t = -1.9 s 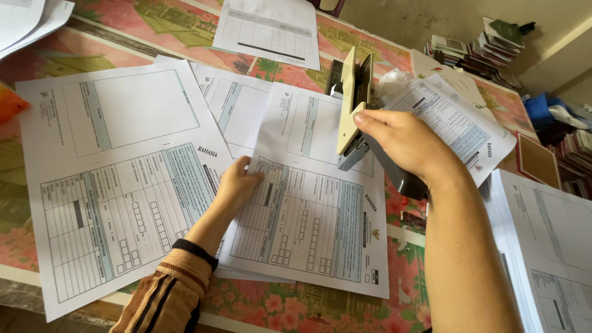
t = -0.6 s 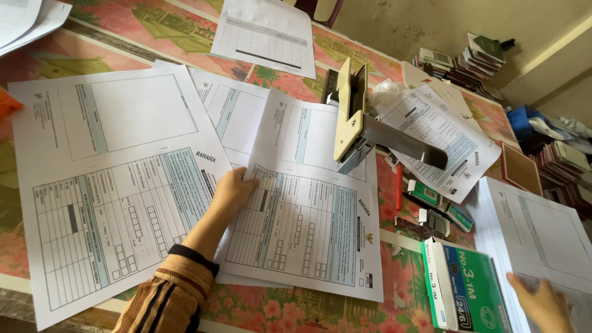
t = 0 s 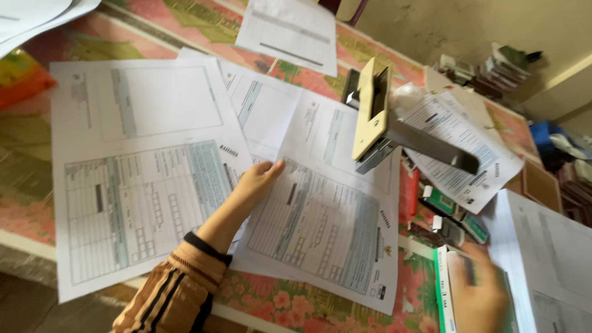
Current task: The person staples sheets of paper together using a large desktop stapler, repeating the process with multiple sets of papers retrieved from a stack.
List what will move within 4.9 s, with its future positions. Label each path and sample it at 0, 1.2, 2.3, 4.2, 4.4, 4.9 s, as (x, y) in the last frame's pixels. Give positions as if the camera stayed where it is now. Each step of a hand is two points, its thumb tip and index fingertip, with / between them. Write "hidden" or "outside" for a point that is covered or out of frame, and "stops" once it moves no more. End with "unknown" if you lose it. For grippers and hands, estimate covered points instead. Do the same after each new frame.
set of printed forms: (328, 194) (341, 196) (326, 220) (203, 148) stops
set of printed forms: (555, 268) (555, 268) (555, 268) (555, 268) (584, 291) outside
left hand: (283, 167)/(277, 184) (296, 207)/(300, 207) (271, 171)/(271, 162) (170, 170)/(166, 146) (242, 249)/(251, 227) (245, 255)/(255, 243)
right hand: (452, 269)/(461, 257) (366, 246)/(358, 255) outside unknown

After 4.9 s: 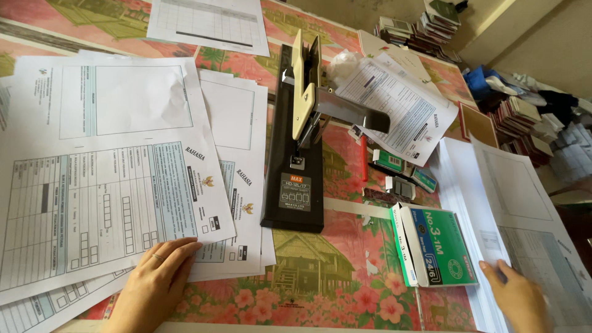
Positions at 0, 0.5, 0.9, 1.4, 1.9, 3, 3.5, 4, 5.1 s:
large desktop stapler: (303, 130) (303, 130) (303, 130) (303, 130) (303, 130) (303, 130) (303, 130) (303, 130) (299, 99)
set of printed forms: (527, 231) (467, 250) (380, 260) (345, 271) (349, 190) (209, 192) (240, 226) (320, 183) (313, 181)
left hand: (191, 265)/(199, 250) (268, 267)/(272, 247) (316, 235)/(318, 216) (271, 228)/(279, 213) (228, 207)/(212, 178) (105, 260)/(118, 251) (171, 244)/(184, 229) (268, 182)/(257, 174) (271, 184)/(260, 176)
right hand: (486, 269)/(501, 268) (421, 286)/(425, 279) (298, 325)/(298, 302) (451, 277)/(451, 283) (463, 252)/(497, 209) (317, 244)/(318, 226) (323, 236)/(321, 219) (379, 203)/(381, 195) (284, 173)/(291, 142)

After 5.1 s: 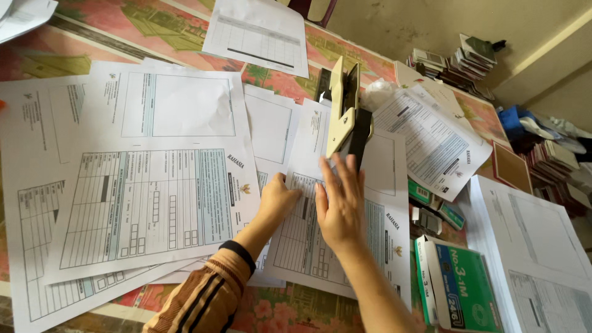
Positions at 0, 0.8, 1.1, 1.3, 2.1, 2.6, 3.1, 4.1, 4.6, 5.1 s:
large desktop stapler: (344, 120) (343, 126) (344, 124) (345, 150) stops
set of printed forms: (344, 199) (297, 187) (299, 188) (300, 186) (271, 180) (204, 173) stops
set of printed forms: (536, 259) (536, 259) (536, 259) (536, 259) (536, 259) (530, 250) (561, 275) (537, 277) (408, 281) (376, 270)
left hand: (300, 196)/(290, 187) (248, 187)/(242, 178) (252, 186)/(243, 177) (253, 186)/(244, 176) (211, 184)/(209, 175) (133, 168)/(118, 152) (171, 230)/(175, 219) (172, 229)/(177, 221) (362, 263)/(350, 254) (318, 266)/(326, 255)
right hand: (321, 187)/(332, 159) (340, 139)/(346, 125) (343, 142)/(346, 128) (332, 163)/(335, 145) (468, 210)/(476, 200) (529, 304)/(533, 296) (515, 307)/(524, 311) (533, 308)/(537, 322) (327, 312)/(327, 308) (457, 301)/(456, 308)

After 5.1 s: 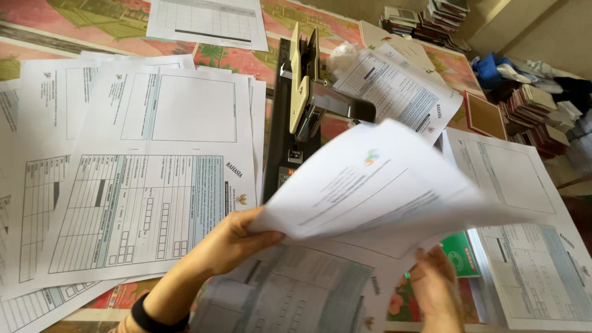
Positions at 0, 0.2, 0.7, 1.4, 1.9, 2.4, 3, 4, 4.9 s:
large desktop stapler: (302, 109) (302, 109) (302, 109) (302, 109) (302, 109) (302, 109) (302, 109) (287, 83) (294, 90)
set of printed forms: (342, 236) (351, 222) (359, 198) (341, 151) (195, 219) (308, 181) (320, 172) (303, 171) (262, 162)
left hand: (281, 240)/(290, 229) (253, 232)/(255, 223) (227, 213)/(212, 190) (220, 213)/(215, 208) (111, 277)/(127, 264) (249, 185)/(252, 186) (260, 180)/(255, 181) (267, 175)/(262, 173) (215, 170)/(208, 162)
right hand: (430, 254)/(430, 260) (438, 257)/(454, 239) (445, 225)/(479, 189) (390, 233)/(399, 215) (294, 246)/(288, 235) (375, 206)/(370, 199) (381, 196)/(378, 191) (270, 141)/(288, 105) (280, 99)/(304, 92)

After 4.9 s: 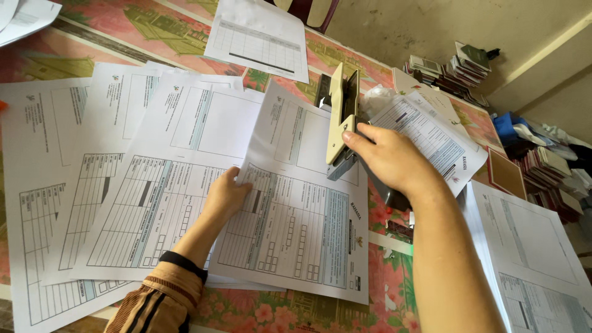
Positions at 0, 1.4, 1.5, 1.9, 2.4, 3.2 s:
large desktop stapler: (344, 130) (343, 158) stops
set of printed forms: (298, 190) (210, 178) stops
set of printed forms: (529, 264) (536, 276) (547, 289) (547, 279) (550, 298) (400, 274)
left hand: (251, 190)/(244, 181) (147, 165)/(128, 152) (150, 176)/(137, 159) (171, 239)/(172, 221) (181, 245)/(186, 230) (367, 276)/(379, 266)
right hand: (342, 140)/(357, 134) (502, 312)/(519, 314) (524, 317)/(528, 321) (504, 306)/(522, 306) (532, 314)/(532, 321) (330, 326)/(331, 304)

